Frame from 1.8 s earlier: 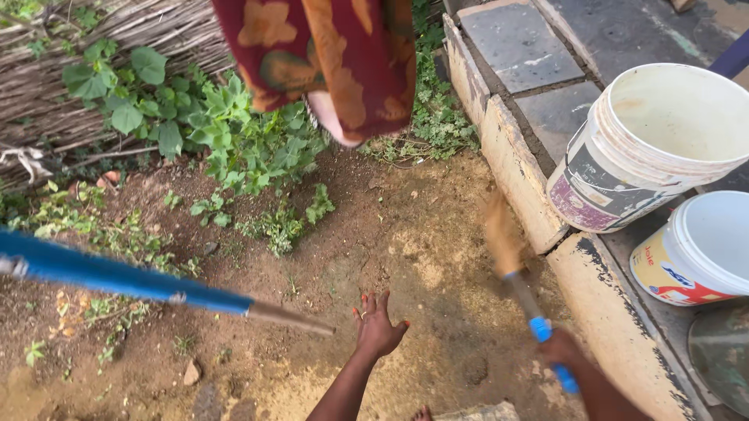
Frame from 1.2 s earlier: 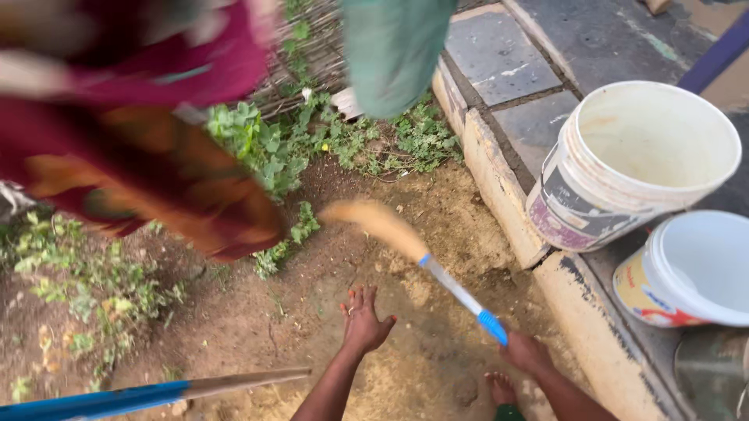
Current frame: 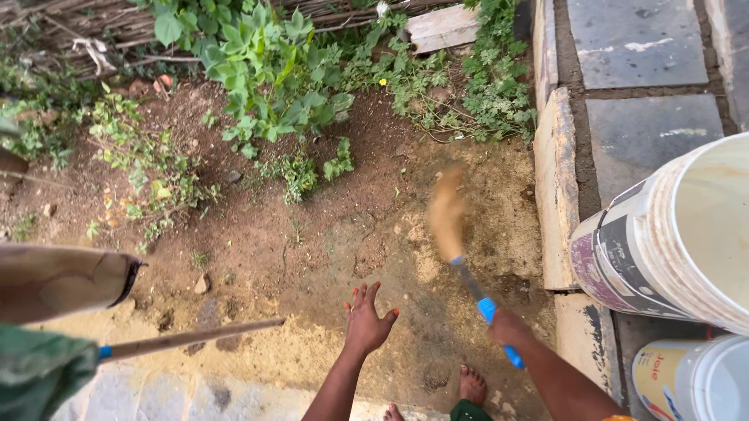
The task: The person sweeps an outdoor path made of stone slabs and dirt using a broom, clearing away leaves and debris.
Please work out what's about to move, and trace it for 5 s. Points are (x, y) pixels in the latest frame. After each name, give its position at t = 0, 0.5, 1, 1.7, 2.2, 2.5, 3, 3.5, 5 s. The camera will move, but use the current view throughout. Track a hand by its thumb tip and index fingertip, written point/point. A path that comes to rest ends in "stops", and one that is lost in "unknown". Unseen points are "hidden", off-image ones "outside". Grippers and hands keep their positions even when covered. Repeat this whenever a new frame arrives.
grass broom with blue handle: (463, 272) (513, 210) (460, 216) (479, 191) (417, 260) (523, 232) (400, 318) (548, 318) (445, 379)
left hand: (397, 313)/(375, 281) (390, 314)/(369, 286) (382, 318)/(364, 291) (365, 320)/(346, 296) (400, 314)/(384, 284) (386, 329)/(371, 299) (362, 346)/(351, 316) (358, 360)/(349, 329) outside/(294, 382)
right hand: (492, 325)/(498, 316) (527, 293)/(543, 272) (515, 294)/(514, 262) (512, 256)/(515, 235) (473, 321)/(469, 305) (525, 306)/(540, 295) (446, 369)/(449, 365) (545, 391)/(557, 368) outside

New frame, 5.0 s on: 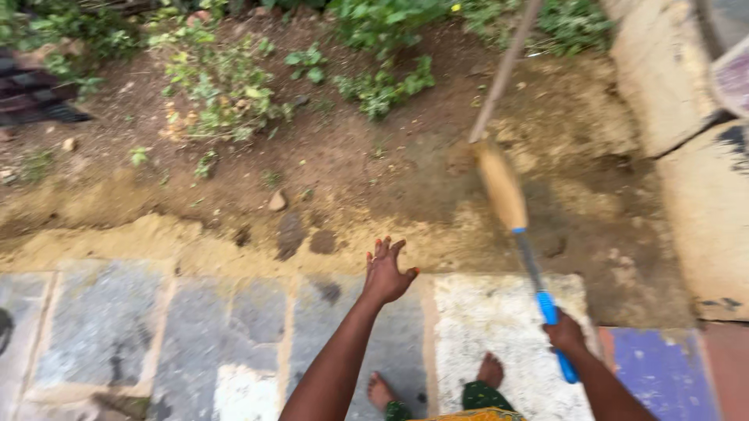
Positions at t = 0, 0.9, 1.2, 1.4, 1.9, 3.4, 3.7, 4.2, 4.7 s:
grass broom with blue handle: (524, 248) (456, 218) (460, 244) (400, 256) (453, 208) (381, 245) (323, 240) (325, 355) (291, 247)
left hand: (417, 273)/(401, 242) (323, 288)/(305, 266) (321, 282)/(299, 261) (332, 276)/(311, 257) (337, 273)/(315, 260) (319, 299)/(295, 289) (296, 325)/(270, 318) (287, 347)/(259, 342) (286, 370)/(260, 366)
right hand: (538, 324)/(546, 310) (473, 281)/(477, 273) (469, 286)/(465, 279) (431, 292)/(435, 289) (459, 244)/(465, 245) (402, 263)/(409, 264) (373, 274)/(375, 265) (374, 323)/(354, 318) (340, 273)/(346, 260)

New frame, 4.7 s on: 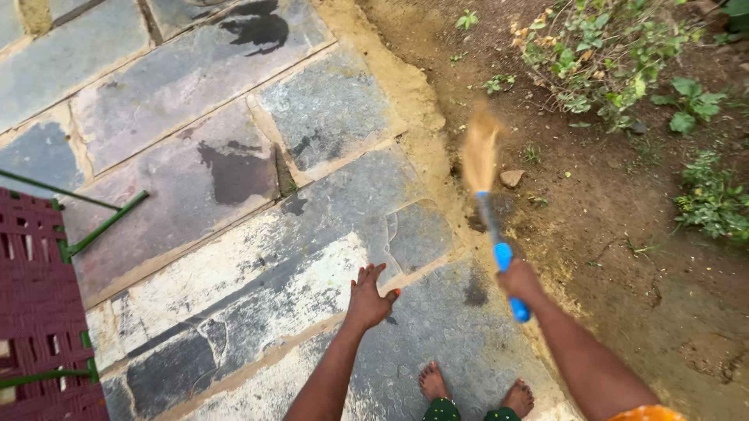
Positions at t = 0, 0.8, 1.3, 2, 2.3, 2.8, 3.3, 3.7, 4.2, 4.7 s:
grass broom with blue handle: (486, 209) (484, 248) (603, 288) (568, 316) (549, 281) (565, 317) (624, 303) (547, 295) (653, 264) (581, 274)
left hand: (398, 293)/(382, 263) (425, 278)/(413, 249) (483, 276)/(474, 242) (545, 296)/(538, 261) (553, 300)/(550, 265) (553, 304)/(550, 272) (540, 286)/(539, 258) (554, 279)/(552, 251) (566, 286)/(554, 253) (589, 281)/(582, 248)
right hand: (494, 275)/(508, 271) (518, 325)/(526, 304) (619, 379)/(629, 362) (562, 363)/(563, 358) (575, 383)/(579, 357) (563, 379)/(567, 364) (603, 387)/(614, 371) (550, 366)/(554, 356) (637, 326)/(639, 324) (665, 379)/(647, 347)

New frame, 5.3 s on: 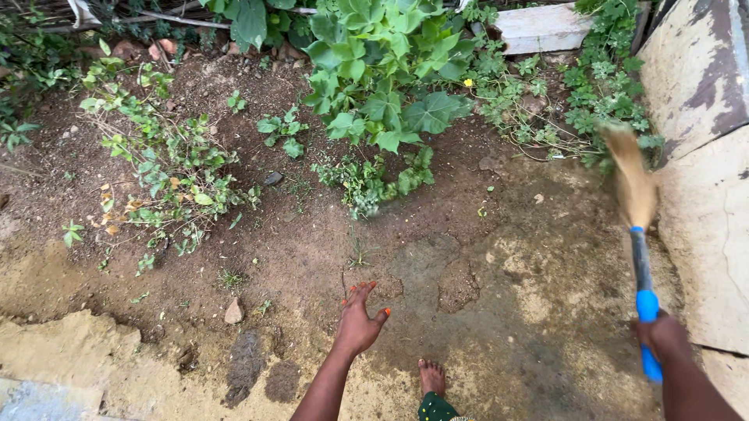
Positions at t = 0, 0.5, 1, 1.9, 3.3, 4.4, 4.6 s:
grass broom with blue handle: (639, 247) (498, 230) (469, 223) (333, 298) (254, 272) (325, 252) (322, 225)
left hand: (388, 312)/(372, 281) (388, 305)/(370, 277) (384, 306)/(363, 282) (326, 332)/(301, 317) (298, 338)/(268, 344) (294, 343)/(267, 349) (297, 334)/(269, 341)
right hand: (626, 318)/(644, 314) (569, 308)/(565, 279) (509, 273)/(511, 265) (384, 326)/(388, 319) (319, 260)/(320, 257) (383, 203)/(359, 196) (380, 200)/(373, 192)

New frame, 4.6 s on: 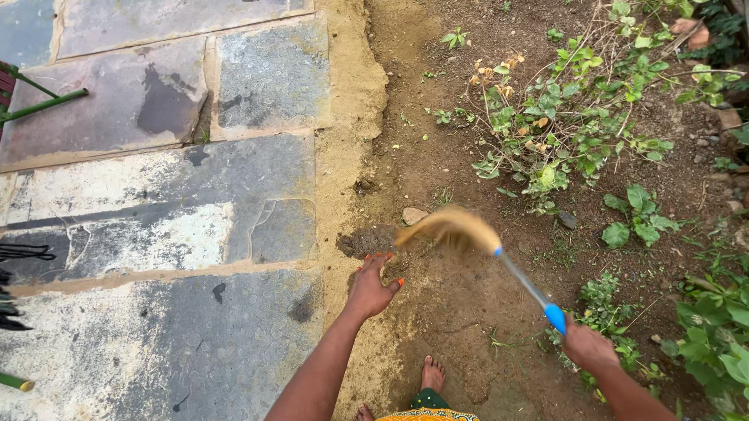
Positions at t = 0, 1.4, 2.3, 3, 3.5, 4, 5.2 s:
grass broom with blue handle: (508, 263) (503, 247) (474, 210) (442, 216) (501, 223) (460, 181) (466, 206)
left hand: (400, 283)/(387, 252) (408, 282)/(397, 249) (407, 253)/(401, 227) (405, 246)/(396, 223) (403, 248)/(397, 224) (393, 253)/(385, 232) (403, 202)/(390, 164)
right hand: (562, 337)/(567, 321) (529, 329)/(536, 320) (492, 286)/(503, 278) (476, 283)/(481, 271) (506, 310)/(523, 290) (458, 248)/(466, 248) (465, 239)/(468, 245)

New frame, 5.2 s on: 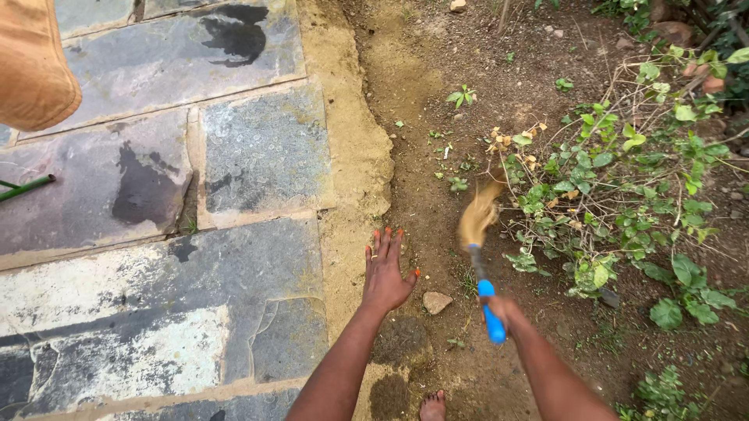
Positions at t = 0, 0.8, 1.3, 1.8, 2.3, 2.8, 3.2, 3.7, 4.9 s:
grass broom with blue handle: (476, 258) (446, 214) (438, 223) (457, 220) (453, 227) (471, 215) (458, 241) (459, 274) (602, 407)
left hand: (414, 275)/(397, 231) (414, 291)/(397, 250) (408, 295)/(392, 254) (406, 300)/(388, 259) (409, 304)/(391, 264) (407, 308)/(391, 268) (413, 311)/(397, 269) (435, 317)/(426, 275) (533, 332)/(551, 290)
right hand: (478, 297)/(481, 301) (455, 279)/(458, 283) (442, 283)/(445, 283) (460, 279)/(467, 280) (462, 301)/(472, 293) (479, 280)/(485, 273) (462, 292)/(467, 289) (473, 329)/(479, 325) outside

